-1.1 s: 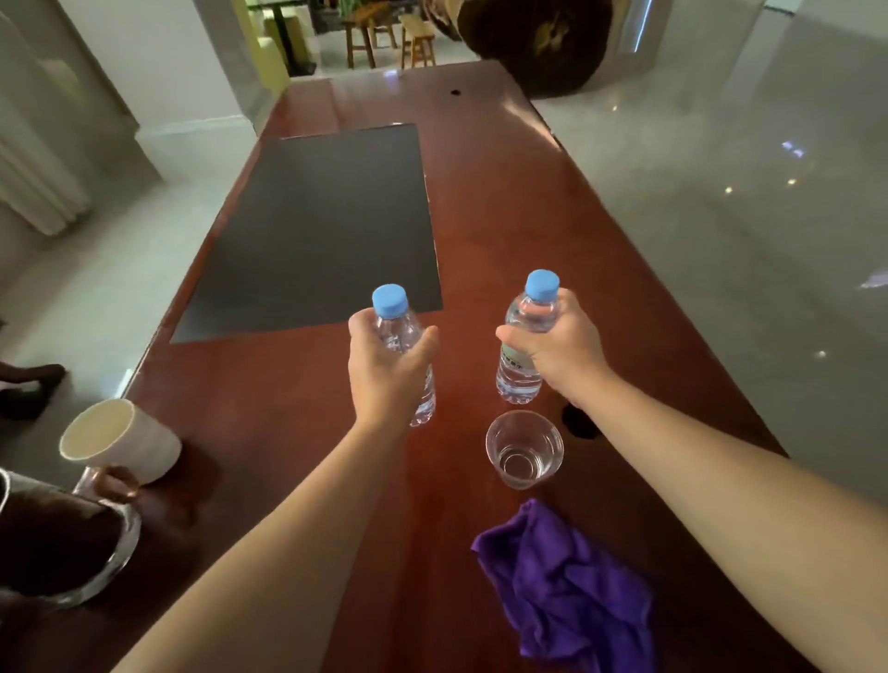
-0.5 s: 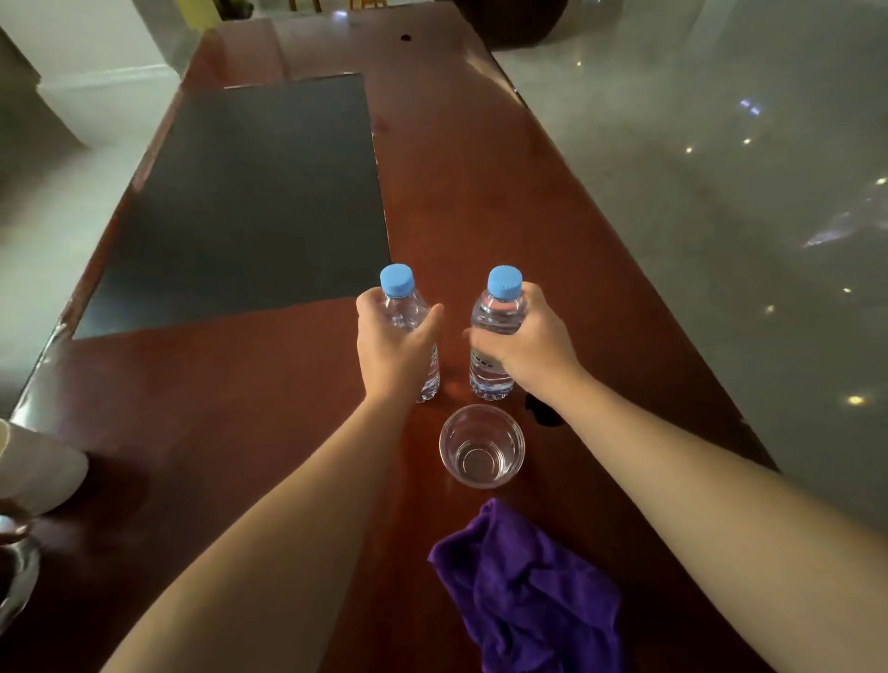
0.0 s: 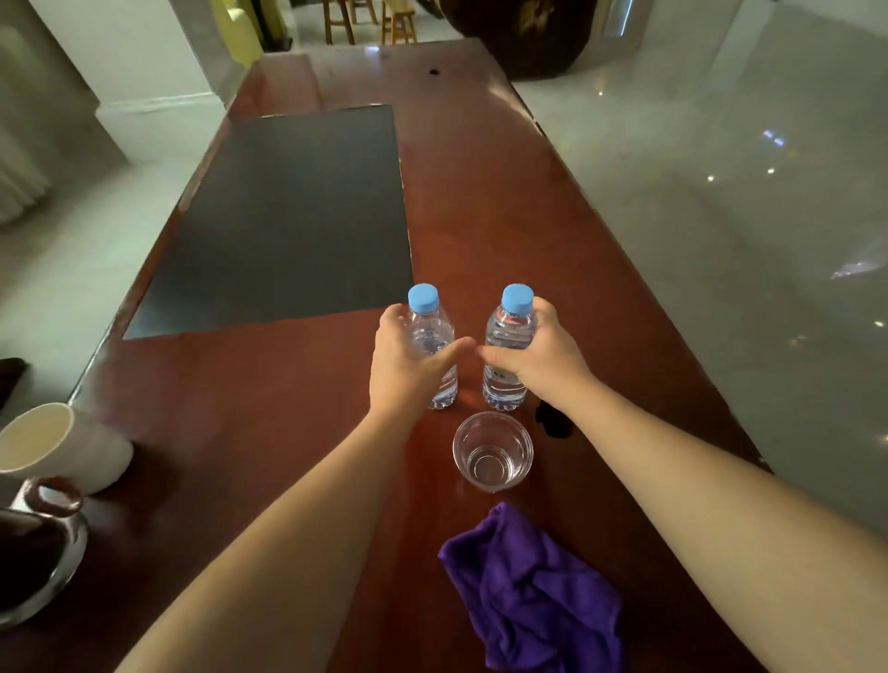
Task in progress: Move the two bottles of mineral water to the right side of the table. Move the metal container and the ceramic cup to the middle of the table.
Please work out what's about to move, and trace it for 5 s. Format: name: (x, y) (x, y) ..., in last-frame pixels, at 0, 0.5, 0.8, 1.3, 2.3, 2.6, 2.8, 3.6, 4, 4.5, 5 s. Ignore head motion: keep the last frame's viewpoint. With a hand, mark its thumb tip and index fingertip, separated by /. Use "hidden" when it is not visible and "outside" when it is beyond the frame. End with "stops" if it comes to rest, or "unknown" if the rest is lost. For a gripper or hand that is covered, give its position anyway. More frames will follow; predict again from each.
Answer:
shiny metal container: (33, 562) (33, 562) (33, 562) (33, 562) outside outside outside (209, 386) (251, 373) (260, 379) (261, 383)
cream ceramic cup with brown handle: (67, 452) (67, 452) (67, 452) (67, 452) (62, 443) (64, 442) (84, 428) (332, 371) (355, 377) stops
left hand: (472, 338)/(404, 305) (345, 361)/(294, 333) (169, 392)/(119, 347) outside outside outside outside (219, 401)/(159, 362) (267, 385)/(218, 348) (285, 391)/(222, 353) (258, 387)/(189, 355)
right hand: (473, 350)/(515, 303) (504, 346)/(532, 287) (368, 373)/(397, 314) (67, 468)/(126, 389) outside/(84, 385) (0, 473)/(79, 394) (25, 455)/(101, 380) (287, 379)/(349, 339) (312, 383)/(375, 344) (315, 382)/(378, 339) (316, 385)/(384, 326)

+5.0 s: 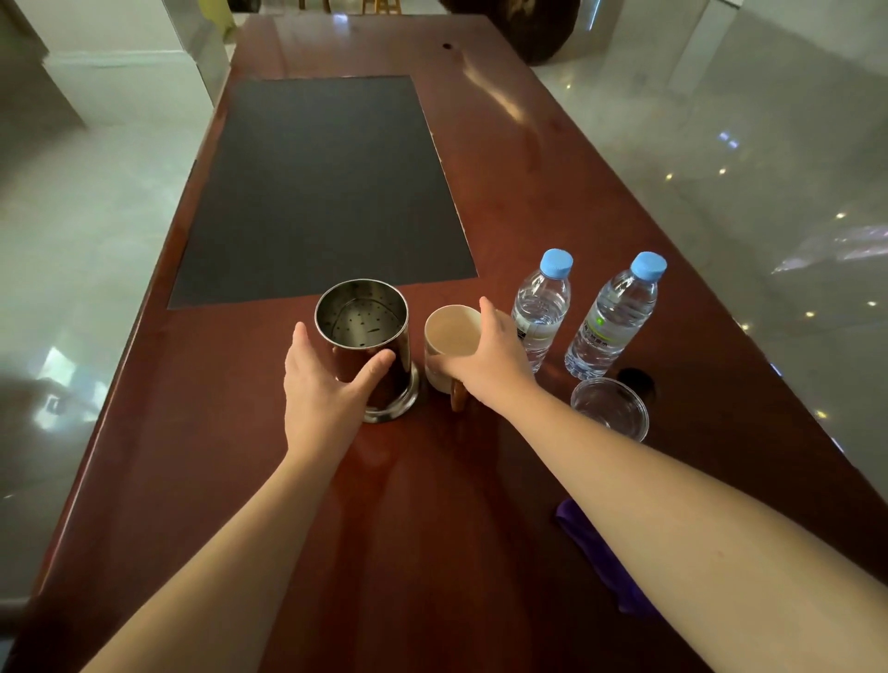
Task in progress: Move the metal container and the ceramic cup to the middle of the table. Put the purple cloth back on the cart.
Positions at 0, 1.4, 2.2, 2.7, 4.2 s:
cream ceramic cup with brown handle: (454, 346) (505, 375) (505, 375) (505, 375) hidden
purple cloth: (599, 559) (599, 559) (633, 542) (623, 562) outside
left hand: (386, 351)/(297, 320) (652, 451)/(564, 386) (633, 531)/(583, 507) (604, 572)/(604, 528) unknown
right hand: (429, 352)/(485, 295) (686, 446)/(686, 368) (674, 544)/(671, 495) (678, 562)/(690, 561) unknown

